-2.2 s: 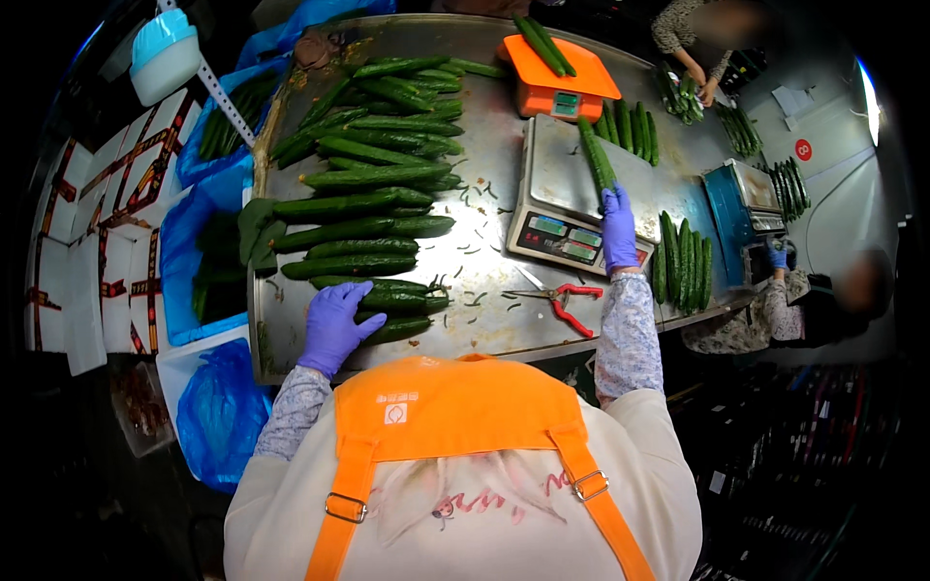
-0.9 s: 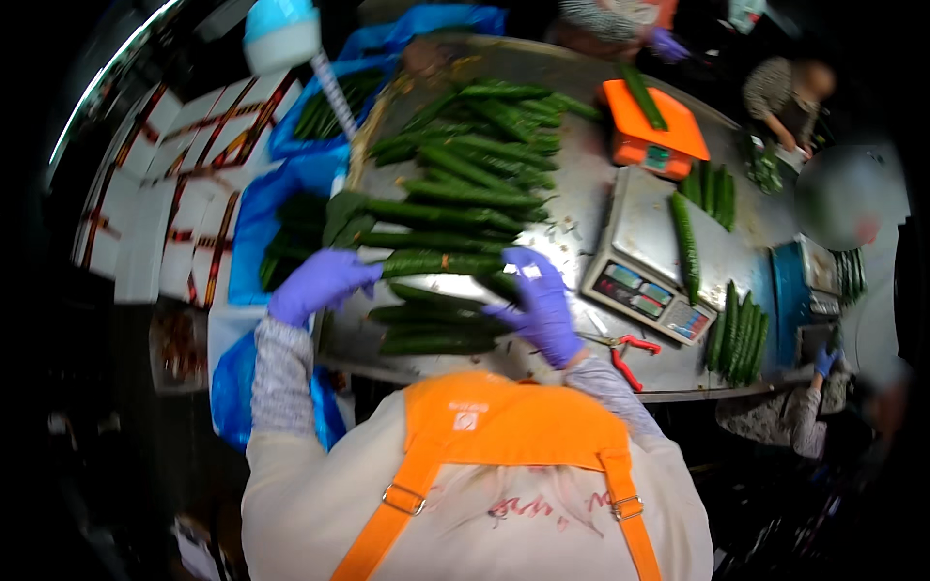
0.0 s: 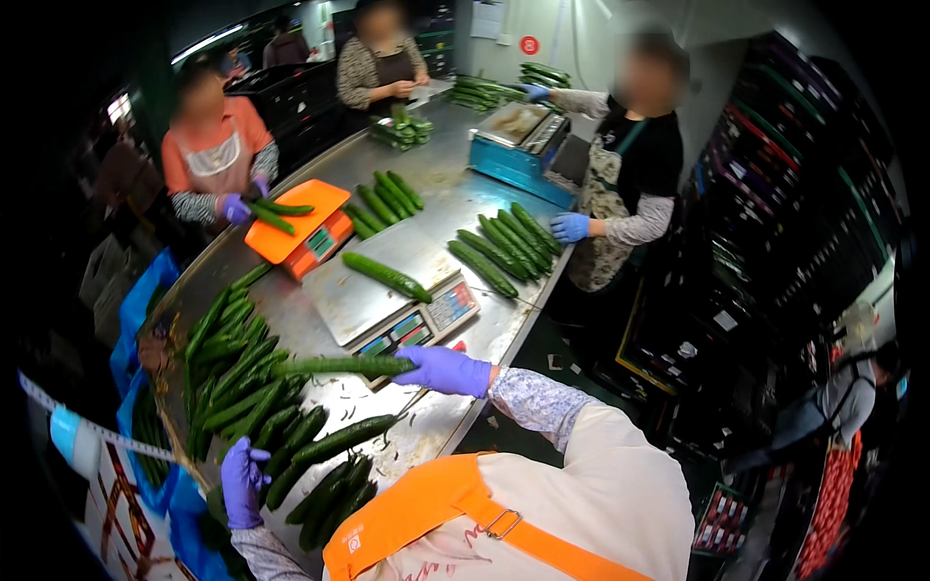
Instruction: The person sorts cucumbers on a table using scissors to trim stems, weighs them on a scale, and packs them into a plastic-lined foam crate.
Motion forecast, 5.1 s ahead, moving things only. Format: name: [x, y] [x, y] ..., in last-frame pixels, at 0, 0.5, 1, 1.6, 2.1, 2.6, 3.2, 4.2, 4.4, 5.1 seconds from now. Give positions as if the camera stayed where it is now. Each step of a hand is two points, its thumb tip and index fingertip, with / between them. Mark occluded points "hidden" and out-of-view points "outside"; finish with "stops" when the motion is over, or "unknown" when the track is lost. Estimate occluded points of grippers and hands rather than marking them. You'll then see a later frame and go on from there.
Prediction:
long green cucumber: [341, 366] [385, 268] [371, 287] [376, 289] [325, 310] [290, 434] [279, 457] stops
left hand: [238, 440]/[256, 458] [361, 464]/[327, 435] [385, 483]/[353, 455] [383, 481]/[352, 455] [371, 478]/[351, 463] [316, 490]/[281, 481] [323, 463]/[306, 451] [259, 470]/[227, 469] [282, 506]/[282, 518] [326, 515]/[309, 513]
right hand: [397, 383]/[394, 363] [406, 294]/[417, 279] [408, 312]/[419, 290] [441, 283]/[445, 280] [380, 323]/[381, 325] [328, 399]/[323, 379] [311, 399]/[305, 387] [363, 459]/[342, 452] [346, 433]/[328, 430] [357, 465]/[337, 453]

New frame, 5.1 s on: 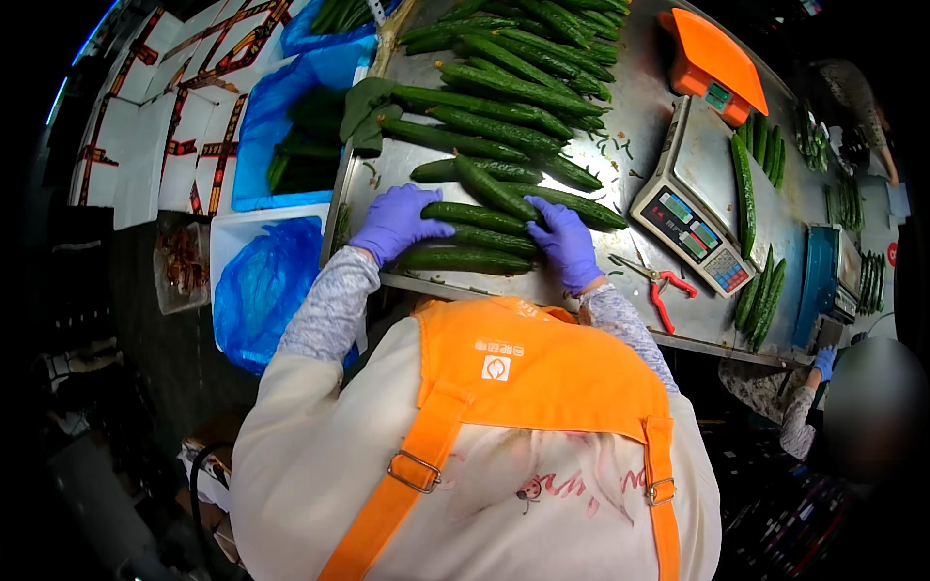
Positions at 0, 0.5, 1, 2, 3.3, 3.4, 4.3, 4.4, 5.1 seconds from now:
long green cucumber: [496, 190] [543, 143] [560, 175] stops
long green cucumber: [477, 238] [477, 238] [472, 222] [522, 209] hidden hidden [535, 222] stops
long green cucumber: [462, 260] [462, 260] [464, 239] [492, 228] stops
left hand: [449, 219]/[433, 196] [422, 146]/[426, 176] [448, 247]/[446, 206] [495, 215]/[507, 180] [511, 213]/[514, 144] [512, 210]/[514, 143] [492, 242]/[479, 243] [493, 244]/[478, 245] [491, 233]/[482, 231]
right hand: [530, 227]/[531, 198] [577, 179]/[577, 159] [504, 261]/[507, 221] [556, 251]/[561, 227] [540, 221]/[566, 172] [539, 220]/[563, 172] [542, 282]/[541, 269] [543, 286]/[540, 276] [556, 266]/[556, 256]

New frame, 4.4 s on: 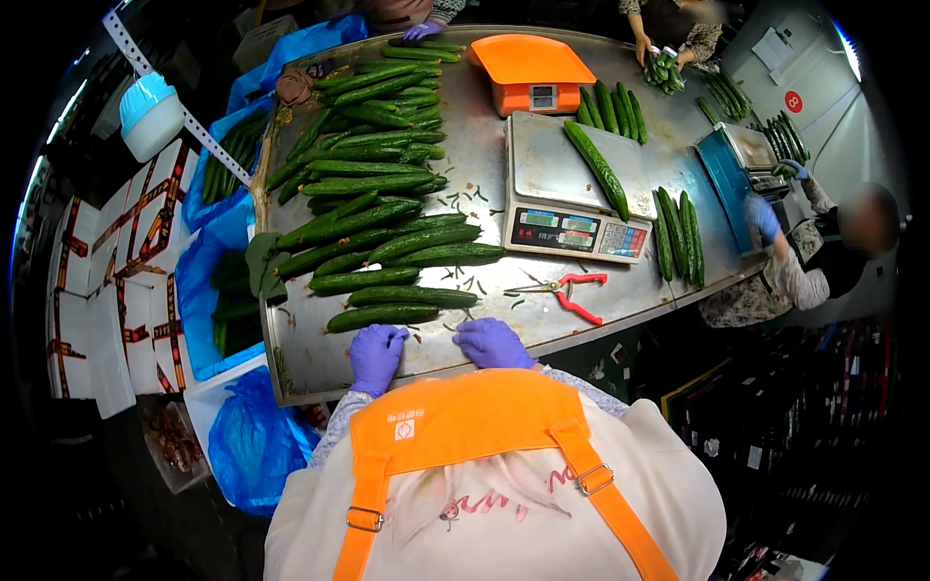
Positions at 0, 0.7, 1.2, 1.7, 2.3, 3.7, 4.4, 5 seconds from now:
long green cucumber: [448, 254] [448, 254] [424, 264] [425, 282] [576, 159] [512, 151] hidden hidden
left hand: [405, 332]/[395, 338] [399, 324]/[393, 325] [341, 275]/[321, 267] [352, 294]/[327, 280] [417, 332]/[403, 285] [422, 331]/[407, 285] [422, 330]/[405, 280] [389, 317]/[376, 260]
right hand: [464, 346]/[458, 340] [466, 324]/[463, 316] [442, 278]/[457, 248] [480, 279]/[486, 295] [596, 193]/[573, 208] [531, 187]/[539, 157] [461, 226]/[470, 211] [434, 276]/[457, 249]

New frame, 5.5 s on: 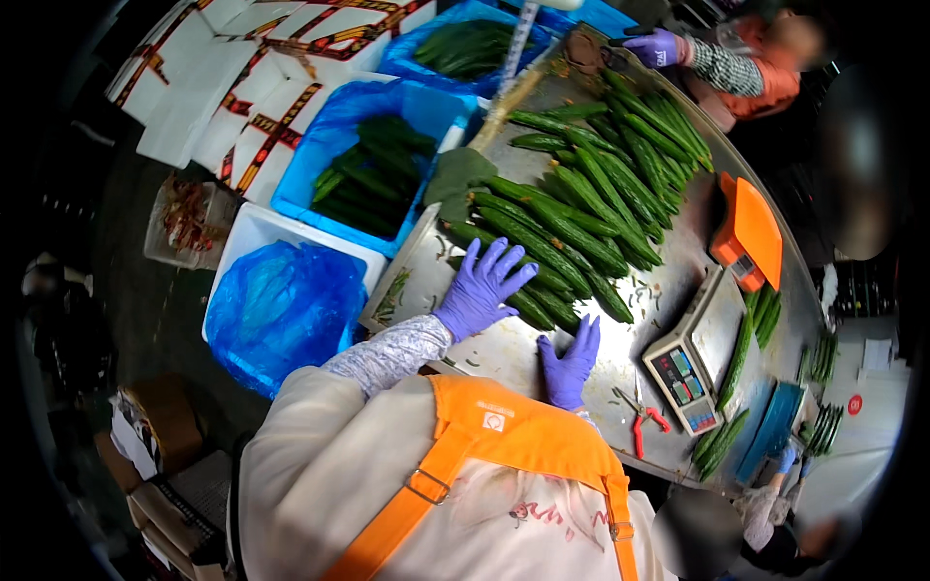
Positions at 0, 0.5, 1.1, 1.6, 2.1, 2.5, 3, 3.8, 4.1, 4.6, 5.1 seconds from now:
blue plastic liner bag: [283, 312] [283, 312] [298, 311] [303, 308] [299, 311] [285, 316] [290, 306] [296, 313] [314, 318] [321, 314] [285, 352]
handful of cucumber stem trimmings: [391, 298] [391, 298] [391, 298] [391, 298] [402, 296] [402, 306] [393, 297] [306, 326] [306, 326] [306, 326] hidden
left hand: [516, 313]/[536, 267] [402, 324]/[378, 299] [276, 359]/[274, 358] [272, 352]/[268, 356] [304, 362]/[285, 363] [385, 343]/[362, 281] [390, 294]/[399, 272] [285, 317]/[279, 303] [266, 345]/[235, 332] [299, 372]/[311, 378] [320, 394]/[325, 371]
right hand: [543, 339]/[592, 316] [542, 332]/[581, 303] [468, 336]/[496, 322] [591, 364]/[612, 363] [416, 278]/[433, 256] [399, 326]/[420, 295] [371, 323]/[385, 304] [314, 329]/[320, 311] [386, 306]/[407, 304] [364, 308]/[370, 292] [270, 370]/[276, 366]

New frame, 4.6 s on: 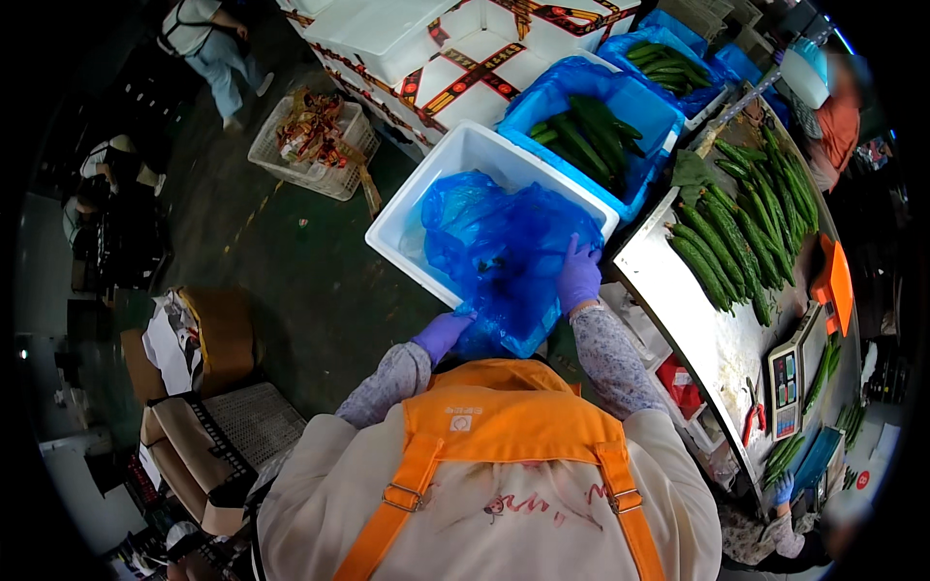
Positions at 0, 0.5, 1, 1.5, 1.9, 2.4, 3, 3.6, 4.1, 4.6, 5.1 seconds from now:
blue plastic liner bag: [509, 259] [489, 284] [481, 250] [489, 291] [369, 225] [199, 229] [166, 199] [181, 8] outside hidden hidden
open white foam crate: [491, 235] [491, 235] [496, 245] [497, 260] [479, 244] [363, 180] [294, 134] [295, 133] [279, 131] [258, 110] [260, 123]
left hand: [479, 312]/[482, 322] [513, 336]/[521, 314] [478, 195]/[470, 188] [506, 261]/[506, 257] [307, 232]/[301, 223] [165, 250]/[157, 249] [137, 204]/[134, 211] [151, 22]/[148, 24] outside [221, 111]/[229, 103] [211, 135]/[212, 130]
right hand: [561, 262]/[569, 249] [509, 290]/[503, 291] [543, 324]/[548, 313] [563, 327]/[570, 317] [551, 298]/[554, 291] [401, 198]/[409, 197] [313, 140]/[319, 145] [289, 158]/[305, 156] [254, 170]/[266, 174] [251, 117]/[267, 117] [362, 68]/[375, 79]

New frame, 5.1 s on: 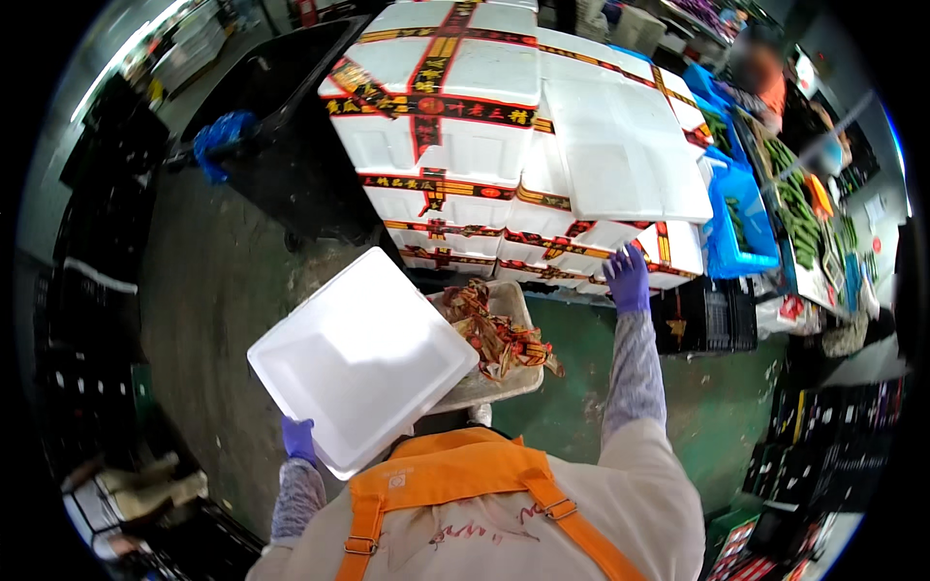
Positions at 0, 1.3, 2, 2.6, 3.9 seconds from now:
open white foam crate: [363, 360] [318, 397] [299, 367] [324, 369] [324, 369]
white foam lid: [625, 150] [304, 396] [310, 356] [333, 358] [333, 358]
white basket of tape scraps: [487, 346] [487, 346] [487, 346] [463, 346] [550, 270]
sealed foam crate with printed tape: [581, 189] [581, 189] [581, 189] [581, 189] [588, 144]
left hand: [311, 420]/[297, 411] [302, 449]/[299, 438] [322, 417]/[324, 416] [411, 376]/[413, 387] [606, 217]/[582, 230]
right hand: [638, 244]/[626, 247] [355, 391]/[344, 389] [475, 427]/[482, 427] [600, 463]/[598, 465] [605, 108]/[603, 111]

